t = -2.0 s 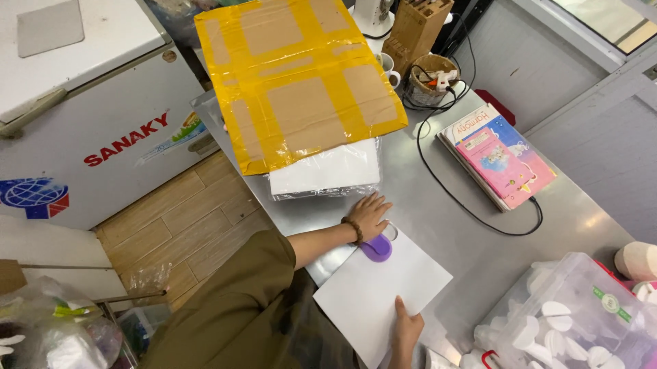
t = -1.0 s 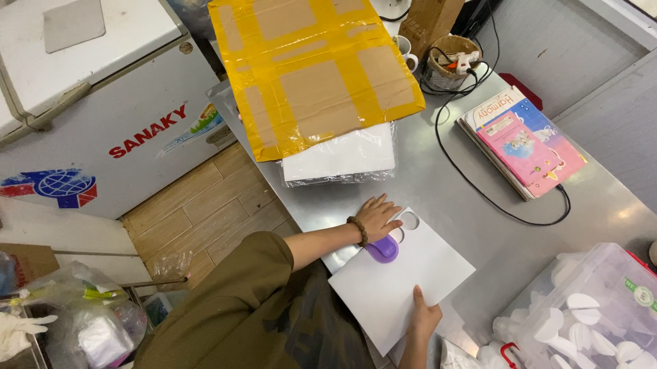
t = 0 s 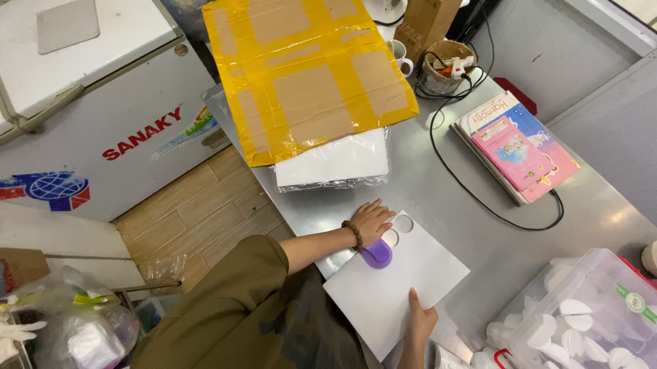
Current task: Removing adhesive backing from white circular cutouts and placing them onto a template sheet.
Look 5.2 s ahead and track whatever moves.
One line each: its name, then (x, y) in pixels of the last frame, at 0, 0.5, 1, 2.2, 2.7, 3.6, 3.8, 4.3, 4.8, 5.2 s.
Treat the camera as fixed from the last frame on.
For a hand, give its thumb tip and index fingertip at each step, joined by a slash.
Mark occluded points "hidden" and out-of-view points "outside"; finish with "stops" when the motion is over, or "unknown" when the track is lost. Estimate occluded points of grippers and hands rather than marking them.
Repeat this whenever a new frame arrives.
white paper sheet with punched holes: (396, 283) (398, 282) (400, 277) (408, 271) (410, 271) (414, 264) (414, 266) (413, 266) (441, 266) (431, 270)
purple circle punch: (376, 252) (378, 253) (373, 254) (374, 255) (377, 256) (364, 266) (364, 267) (363, 265) (367, 251) (370, 250)
left hand: (390, 225)/(393, 213) (396, 230)/(399, 206) (402, 232)/(389, 207) (387, 221)/(386, 210) (389, 226)/(389, 203) (374, 236)/(373, 215) (374, 235)/(374, 216) (367, 233)/(374, 215) (354, 222)/(359, 228) (380, 256)/(362, 244)
right hand: (413, 291)/(416, 292) (415, 290)/(418, 293) (417, 287)/(421, 288) (422, 282)/(426, 283) (427, 280)/(432, 282) (430, 275)/(434, 276) (430, 275)/(434, 275) (429, 276)/(433, 278) (442, 282)/(446, 282) (436, 289)/(439, 290)

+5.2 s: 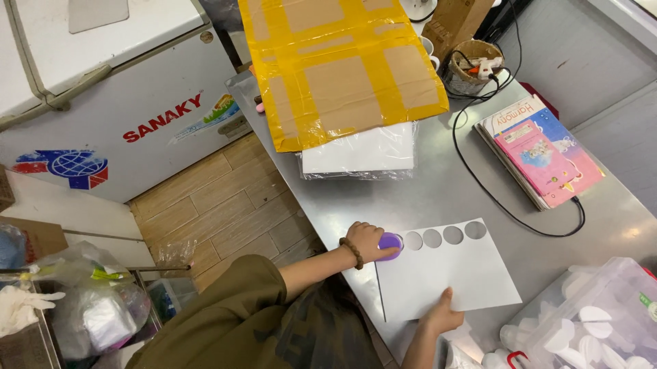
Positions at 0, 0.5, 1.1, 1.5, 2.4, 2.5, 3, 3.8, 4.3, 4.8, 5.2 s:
white paper sheet with punched holes: (445, 271) (441, 270) (440, 269) (438, 264) (429, 271) (429, 271) (428, 271) (434, 266) (435, 256) stops
purple circle punch: (386, 246) (386, 248) (385, 247) (376, 264) (375, 259) (375, 260) (375, 259) (376, 258) stops
left hand: (396, 253)/(377, 240) (396, 245)/(381, 238) (390, 242)/(383, 235) (376, 231)/(366, 209) (368, 226)/(362, 211) (368, 226)/(362, 211) (365, 227)/(363, 214) (372, 224)/(370, 209) (391, 232)/(380, 212) (380, 224)/(375, 211) (378, 226)/(374, 214)
right hand: (449, 289)/(452, 290) (448, 287)/(449, 287) (447, 287)/(451, 287) (442, 283)/(445, 284) (433, 289)/(434, 288) (433, 289)/(435, 288) (433, 290)/(433, 289) (436, 286)/(439, 285) (434, 273)/(435, 273) stops

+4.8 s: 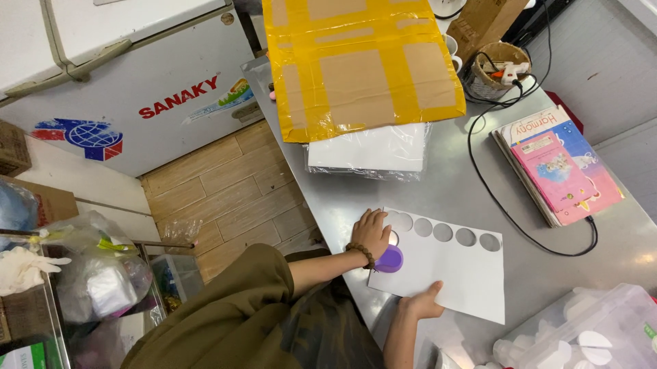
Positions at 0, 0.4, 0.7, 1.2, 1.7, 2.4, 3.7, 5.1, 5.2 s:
white paper sheet with punched holes: (439, 264) (440, 261) (438, 260) (436, 261) (439, 248) (441, 246) (447, 264) stops
purple circle punch: (386, 258) (386, 260) (385, 260) (383, 261) (385, 263) (385, 265) (358, 236) (347, 193) (345, 187)
left hand: (389, 227)/(385, 213) (386, 229)/(384, 216) (383, 230)/(381, 214) (381, 234)/(376, 208) (388, 235)/(383, 212) (381, 235)/(385, 216) (369, 213)/(372, 199) (355, 181)/(343, 179) (355, 184)/(347, 171)
right hand: (440, 282)/(441, 282) (440, 278)/(439, 278) (439, 278)/(440, 277) (438, 277)/(438, 276) (441, 264)/(438, 264) (439, 263)/(436, 263) (457, 279)/(500, 300) (427, 295)/(431, 290) (411, 279)/(416, 273)

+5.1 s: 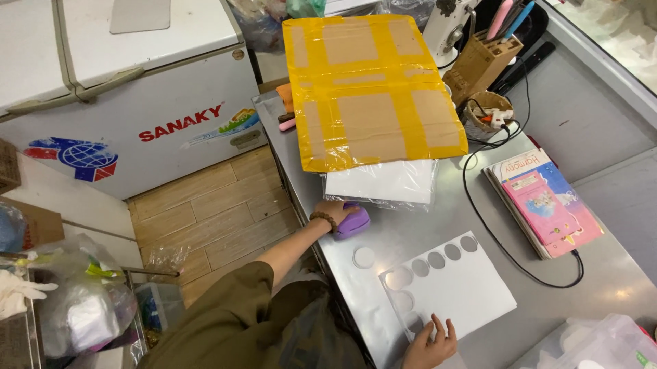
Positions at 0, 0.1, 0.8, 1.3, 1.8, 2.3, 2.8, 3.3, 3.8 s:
white circular cutouts: (364, 257) (364, 257) (365, 251) (364, 252) (366, 254) (371, 258) (372, 258) (380, 256) (386, 255)
left hand: (359, 210)/(346, 208) (359, 213)/(350, 201) (365, 259)/(359, 243) (364, 258)/(358, 244) (363, 258)/(366, 244) (361, 261)/(362, 248) (364, 263)/(366, 250) (365, 267)/(363, 255) (376, 263)/(368, 258)
right hand: (431, 325)/(435, 320) (415, 308)/(420, 302) (383, 281)/(384, 277) (371, 257)/(376, 248) (369, 256)/(374, 249) (386, 275)/(391, 265) outside outside outside

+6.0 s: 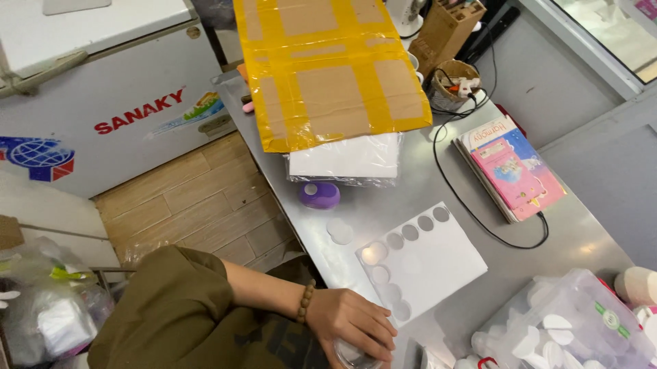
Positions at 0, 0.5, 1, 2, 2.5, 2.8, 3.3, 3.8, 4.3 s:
clear plastic jar: (358, 352) (347, 335) (426, 336) (520, 261) (560, 285) (503, 288) (437, 292) (352, 254) (352, 254)
clear plastic lid: hidden hidden (416, 320) (482, 255) (510, 277) (469, 230) (382, 192) stops
white paper circle: hidden hidden hidden hidden hidden hidden hidden (426, 270) (453, 312)
left hand: outside/(384, 360) (350, 363)/(380, 342) (397, 357)/(451, 329) (471, 273)/(494, 245) (496, 291)/(515, 262) (466, 246)/(476, 216) (404, 245)/(413, 233) (419, 279)/(428, 257) (441, 319)/(462, 300)

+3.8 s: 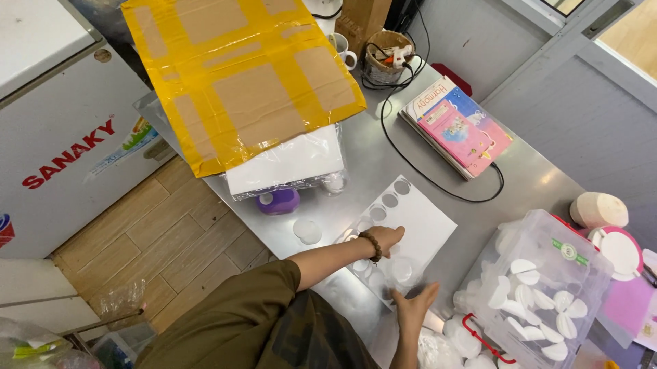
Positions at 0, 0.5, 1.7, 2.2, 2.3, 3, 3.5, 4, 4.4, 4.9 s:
clear plastic jar: (403, 273) (403, 273) (403, 273) (403, 273) (403, 273) (403, 273) (304, 259) (342, 257) (365, 265) (370, 259)
white paper circle: (394, 249) (417, 290) (422, 305) (422, 289) (421, 287) (394, 273) (288, 242) (316, 255) hidden hidden
left hand: (389, 260)/(394, 237) (404, 302)/(421, 278) (413, 313)/(420, 302) (419, 289)/(418, 278) (417, 286)/(415, 273) (384, 273)/(383, 258) (294, 245)/(292, 237) (324, 261)/(319, 252) (352, 270)/(356, 259) (355, 278)/(350, 270)
right hand: (390, 287)/(435, 280) (432, 292)/(405, 275) (439, 313)/(422, 276) (424, 292)/(424, 287) (424, 290)/(422, 289) (393, 278)/(395, 270) (296, 285)/(307, 242) (320, 273)/(340, 243) (343, 279)/(369, 252) (349, 277)/(376, 252)

